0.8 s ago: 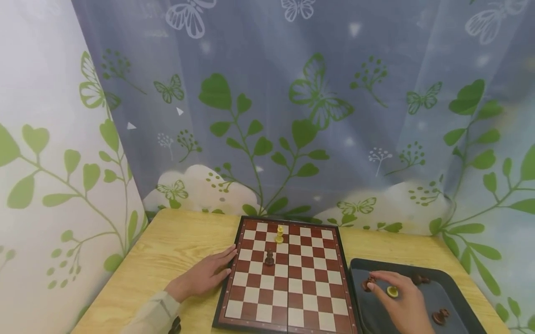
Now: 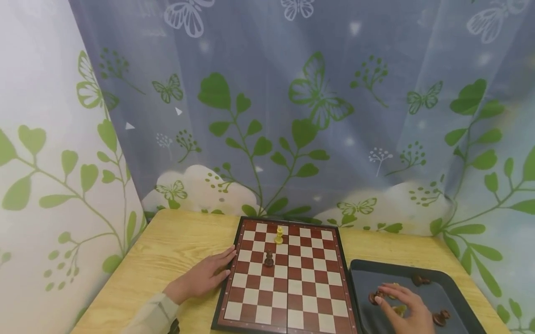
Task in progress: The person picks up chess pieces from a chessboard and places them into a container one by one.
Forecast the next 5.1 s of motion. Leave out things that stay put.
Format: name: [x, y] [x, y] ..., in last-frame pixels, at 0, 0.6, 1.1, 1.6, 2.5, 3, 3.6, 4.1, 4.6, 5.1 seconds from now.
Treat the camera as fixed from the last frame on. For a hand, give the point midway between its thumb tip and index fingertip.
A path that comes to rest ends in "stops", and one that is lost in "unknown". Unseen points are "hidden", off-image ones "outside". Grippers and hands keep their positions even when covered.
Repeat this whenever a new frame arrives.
dark brown chess piece: [375, 297] [381, 301] [385, 304] hidden hidden [409, 323] stops
dark brown chess piece: [268, 260] [268, 260] [268, 260] [268, 260] [268, 260] [268, 260] [268, 260] [268, 260] [269, 257] [261, 249]
right hand: [371, 285] [377, 289] [380, 291] [380, 291] [356, 289] [312, 287] [281, 260] [269, 250] [266, 250] [259, 243]

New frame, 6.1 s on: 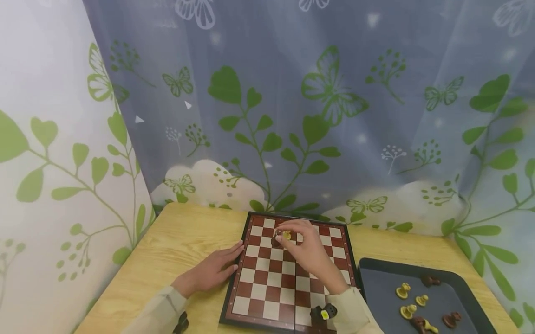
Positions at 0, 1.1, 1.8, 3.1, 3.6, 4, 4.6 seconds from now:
dark brown chess piece: [276, 238] [315, 231] [338, 240] [365, 262] [375, 274] [385, 284] [391, 295]
right hand: [275, 231] [314, 222] [336, 230] [360, 249] [369, 258] [379, 268] [386, 279]

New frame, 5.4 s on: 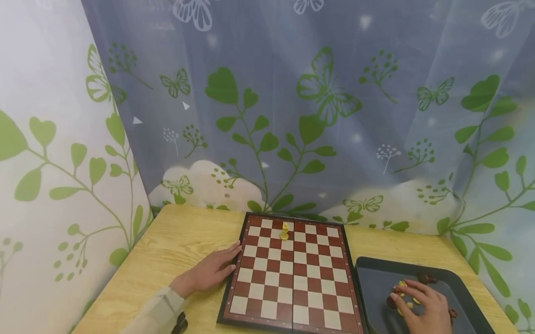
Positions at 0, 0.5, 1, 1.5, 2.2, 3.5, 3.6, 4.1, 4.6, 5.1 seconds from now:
right hand: [389, 286] [389, 288] [387, 287] [375, 286] [336, 273] [298, 234] [296, 232] [289, 225] [283, 225] [282, 224]

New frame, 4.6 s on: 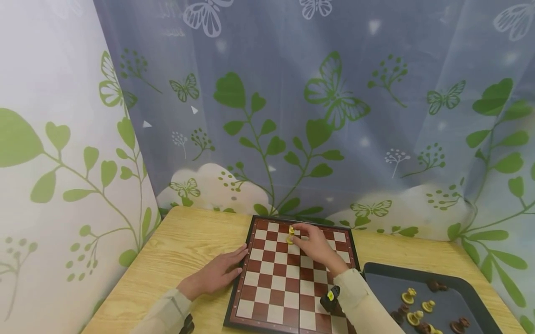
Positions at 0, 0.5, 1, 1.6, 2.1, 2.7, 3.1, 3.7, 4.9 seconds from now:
yellow chess piece: [291, 236] [292, 236] [292, 235] [295, 229] [301, 225] [315, 227] [325, 231] [348, 242] [385, 276]
right hand: [290, 228] [289, 227] [289, 228] [293, 223] [300, 216] [313, 219] [323, 222] [345, 232] [378, 264]

